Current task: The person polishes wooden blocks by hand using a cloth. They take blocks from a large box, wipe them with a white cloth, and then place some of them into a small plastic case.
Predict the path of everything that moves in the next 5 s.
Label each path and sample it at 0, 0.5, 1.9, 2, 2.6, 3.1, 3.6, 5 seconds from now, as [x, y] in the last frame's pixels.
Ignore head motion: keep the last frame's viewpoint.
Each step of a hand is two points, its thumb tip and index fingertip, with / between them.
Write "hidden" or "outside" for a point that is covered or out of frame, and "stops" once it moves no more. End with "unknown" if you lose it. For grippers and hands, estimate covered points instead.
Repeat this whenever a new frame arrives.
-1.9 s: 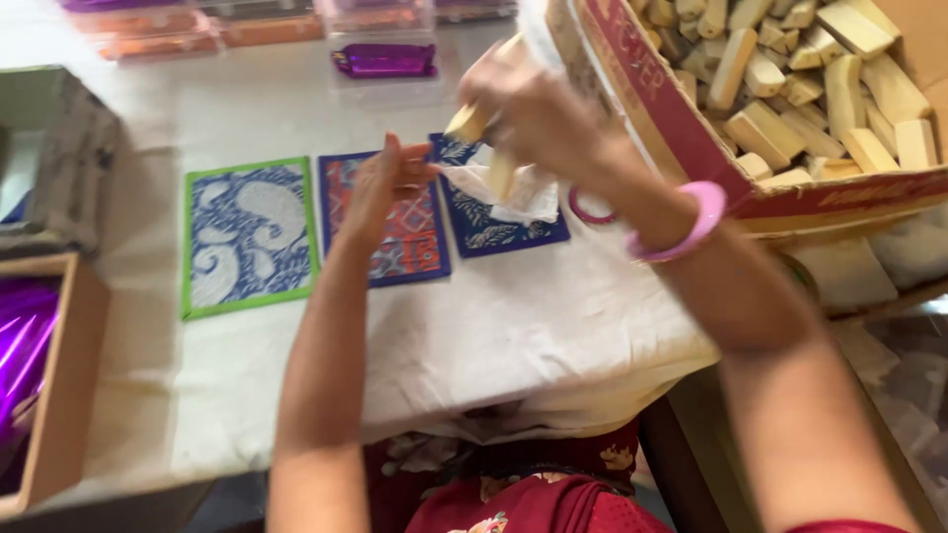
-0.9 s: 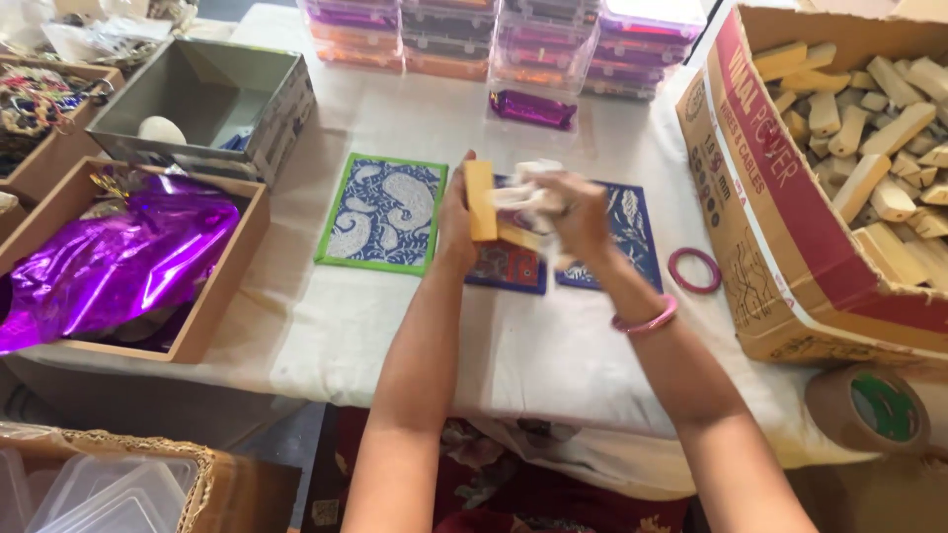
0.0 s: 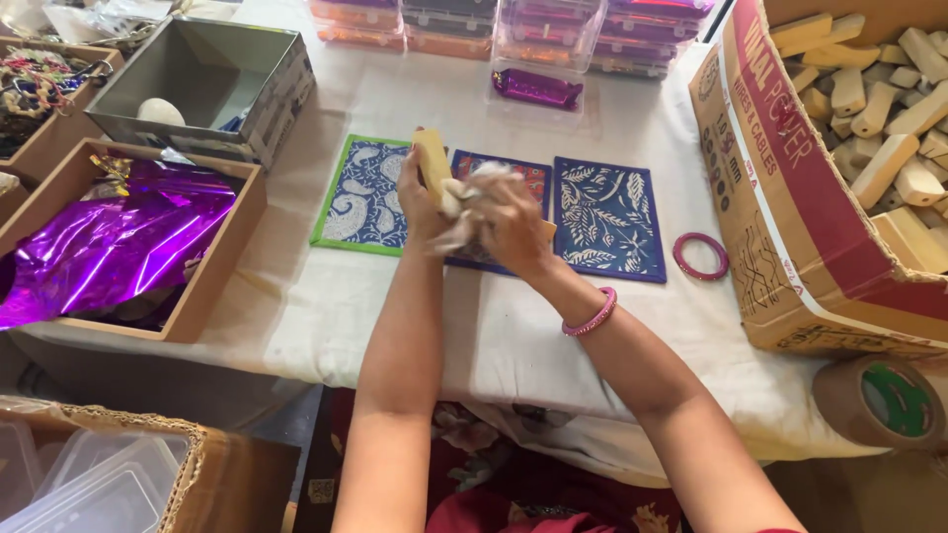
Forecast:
white cloth: [471, 207] [552, 152] [489, 160] [495, 171] [475, 173] [444, 206] [514, 164] [524, 192]
grooved wooden block: [434, 166] hidden [458, 163] [466, 156] [465, 138] [444, 145] [489, 201] [468, 170]
left hand: [423, 145]/[441, 129] [495, 159]/[523, 160] [414, 149]/[463, 134] [421, 145]/[471, 134] [440, 144]/[466, 138] [486, 173]/[492, 153] [474, 155]/[480, 139] [472, 174]/[457, 145]
right hand: [475, 219]/[467, 196] [509, 194]/[507, 164] [480, 228]/[464, 211] [486, 221]/[474, 201] [483, 211]/[472, 185] [479, 224]/[467, 211] [506, 197]/[505, 179] [483, 230]/[478, 195]

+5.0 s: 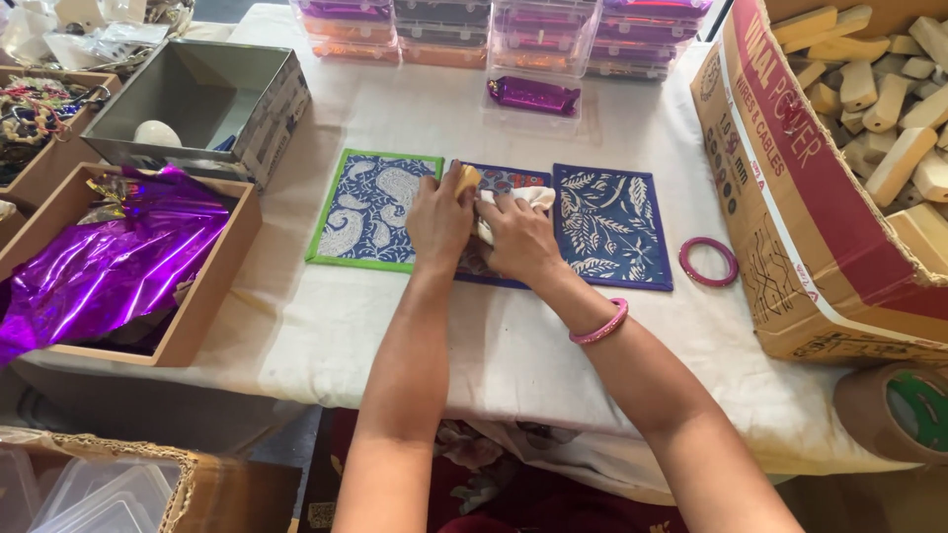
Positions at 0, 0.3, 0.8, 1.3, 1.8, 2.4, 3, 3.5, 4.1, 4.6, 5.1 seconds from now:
white cloth: [521, 203] [522, 197] [541, 167] [518, 157] [523, 163] [532, 167] [532, 178] [556, 158] [531, 150] [506, 152] [499, 190]
grooved wooden block: [467, 184] [441, 216] stops
pale wooden block: hidden [503, 180] [529, 237] hidden hidden [515, 243] [520, 228] [510, 214] [506, 233] hidden hidden
left hand: [473, 187]/[458, 160] [508, 189]/[497, 165] [521, 188]/[549, 205] [449, 171]/[504, 161] [446, 169]/[501, 163] [513, 197]/[518, 184] [523, 203]/[533, 195] [506, 192]/[516, 166] [514, 198]/[526, 196] [485, 189]/[507, 184] [483, 184]/[493, 161]
right hand: [486, 242]/[480, 208] [505, 197]/[514, 181] [544, 166]/[555, 145] [495, 204]/[491, 180] [488, 208]/[483, 182] [531, 184]/[530, 158] [546, 176]/[547, 169] [517, 190]/[525, 187] [521, 188]/[522, 179] [470, 228]/[473, 201] [498, 202]/[499, 186]

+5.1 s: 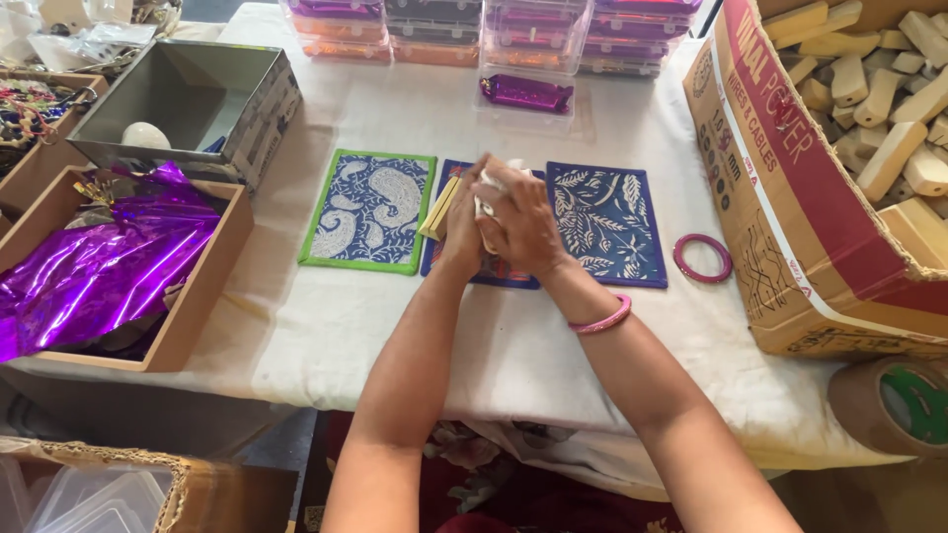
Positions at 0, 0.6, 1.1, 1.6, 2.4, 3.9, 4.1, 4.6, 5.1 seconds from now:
white cloth: [498, 185] [530, 153] [493, 170] [477, 179] [524, 192] [527, 192] [534, 185] [549, 178] [552, 173]
pale wooden block: hidden [494, 225] hidden hidden [508, 237] [502, 232] [497, 211] [512, 207] [520, 205]
left hand: [481, 178]/[490, 156] [485, 173]/[507, 161] [449, 168]/[487, 159] [433, 167]/[490, 163] [483, 168]/[524, 179] [505, 186]/[521, 191] [505, 188]/[518, 180] [525, 197]/[525, 180] [533, 212]/[529, 183]
right hand: [497, 197]/[497, 180] [496, 191]/[498, 171] [492, 208]/[487, 175] [483, 222]/[475, 201] [508, 193]/[520, 169] [518, 184]/[527, 165] [527, 178]/[540, 161] [547, 168]/[554, 157] [548, 161]/[558, 151]

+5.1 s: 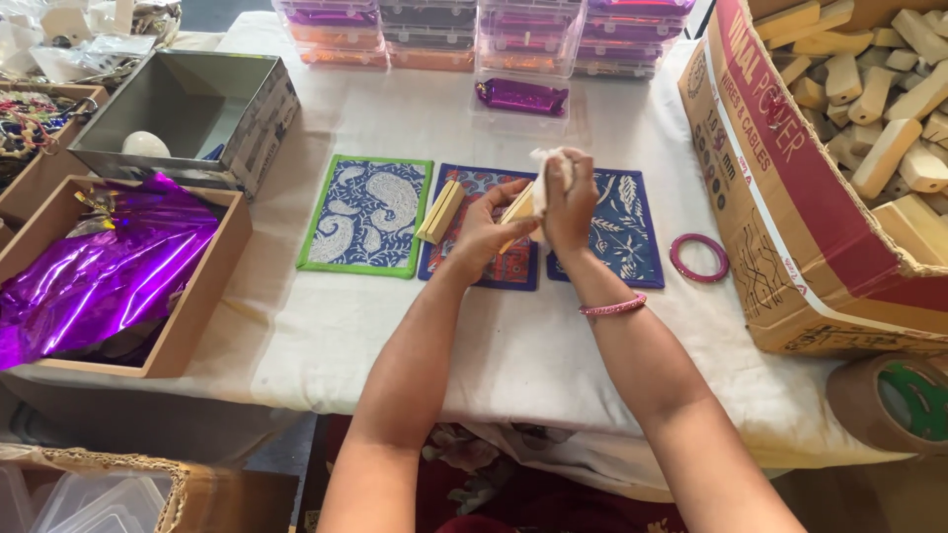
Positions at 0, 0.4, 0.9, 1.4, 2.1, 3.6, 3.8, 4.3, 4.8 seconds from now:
white cloth: [550, 175] [502, 190] [506, 178] [501, 194] [510, 171] [486, 177] [504, 170] [507, 201] [507, 199]
grooved wooden block: [440, 212] [440, 212] [440, 212] [448, 190] [485, 218] [474, 155] [483, 217] stops
pale wooden block: [518, 207] [498, 237] [502, 225] [499, 234] hidden hidden hidden hidden hidden
left hand: [531, 214]/[527, 185] [498, 187]/[511, 181] [486, 179]/[506, 174] [447, 207]/[436, 174] [490, 179]/[506, 160] [459, 172]/[480, 149] [470, 176]/[493, 162] [510, 218]/[472, 164] [508, 229]/[456, 153]
right hand: [546, 163]/[555, 153] [496, 193]/[507, 167] [497, 186]/[508, 160] [503, 196]/[505, 167] [503, 184]/[511, 151] [473, 208]/[475, 175] [490, 188]/[498, 159] [498, 191]/[509, 181] [496, 194]/[509, 185]

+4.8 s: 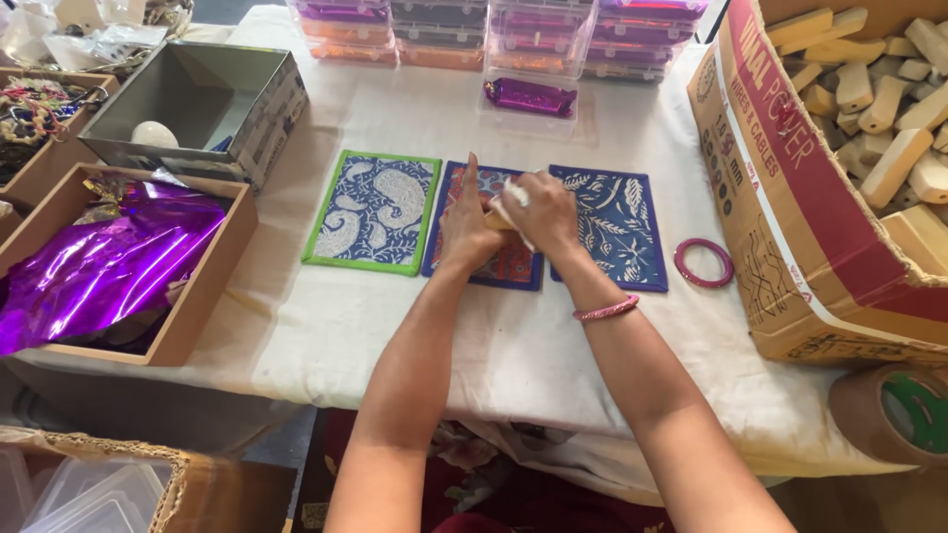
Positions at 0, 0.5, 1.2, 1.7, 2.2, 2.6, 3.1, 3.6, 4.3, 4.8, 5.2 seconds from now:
white cloth: [512, 200] [516, 191] [531, 201] [534, 177] [525, 167] [519, 180] [560, 193] [476, 221] [527, 180] [518, 189] [514, 179]
grooved wooden block: [496, 219] [503, 218] [513, 215] [512, 211] [502, 164] [521, 180] [543, 198] [443, 157] [498, 193] [497, 217] [496, 218]
left hand: [513, 230]/[463, 152] [504, 227]/[468, 153] [528, 226]/[513, 198] [520, 216]/[515, 187] [512, 186]/[505, 153] [515, 188]/[533, 178] [543, 211]/[535, 177] [448, 169]/[436, 145] [516, 203]/[489, 186] [507, 219]/[498, 194] [504, 220]/[479, 155]
right hand: [502, 195]/[515, 185] [498, 202]/[509, 188] [531, 174]/[526, 178] [533, 168]/[544, 156] [529, 176]/[536, 156] [530, 178]/[540, 153] [574, 168]/[559, 160] [478, 206]/[474, 182] [533, 176]/[541, 158] [514, 195]/[522, 179] [499, 207]/[505, 184]

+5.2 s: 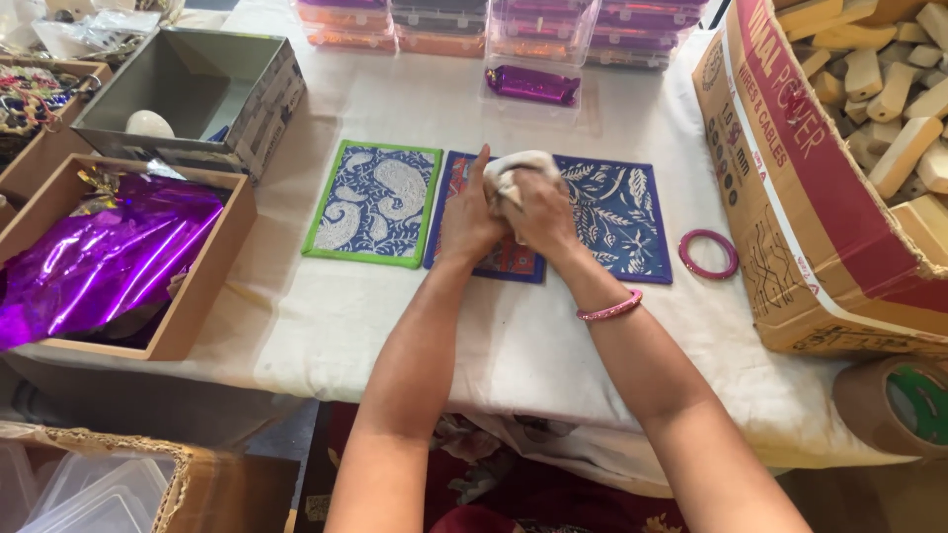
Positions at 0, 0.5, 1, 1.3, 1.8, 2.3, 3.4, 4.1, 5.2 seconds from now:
white cloth: [518, 172] [534, 171] [523, 173] [533, 160] [502, 138] [495, 175] [521, 158] [488, 208] [512, 175]
grooved wooden block: [500, 211] [498, 212] [498, 208] [496, 195] [495, 174] [493, 152] [508, 226] [467, 167] hidden
left hand: [508, 213]/[483, 148] [517, 220]/[481, 145] [514, 214]/[479, 145] [516, 210]/[514, 157] [476, 176]/[500, 160] [484, 176]/[495, 153] [510, 186]/[527, 167] [462, 167]/[479, 144] [493, 180]/[509, 158]
right hand: [503, 200]/[509, 176] [504, 191]/[519, 164] [504, 190]/[513, 175] [524, 182]/[524, 171] [478, 209]/[470, 177] [509, 188]/[513, 163] [528, 172]/[529, 145] [500, 204]/[490, 178] [493, 191]/[501, 150]

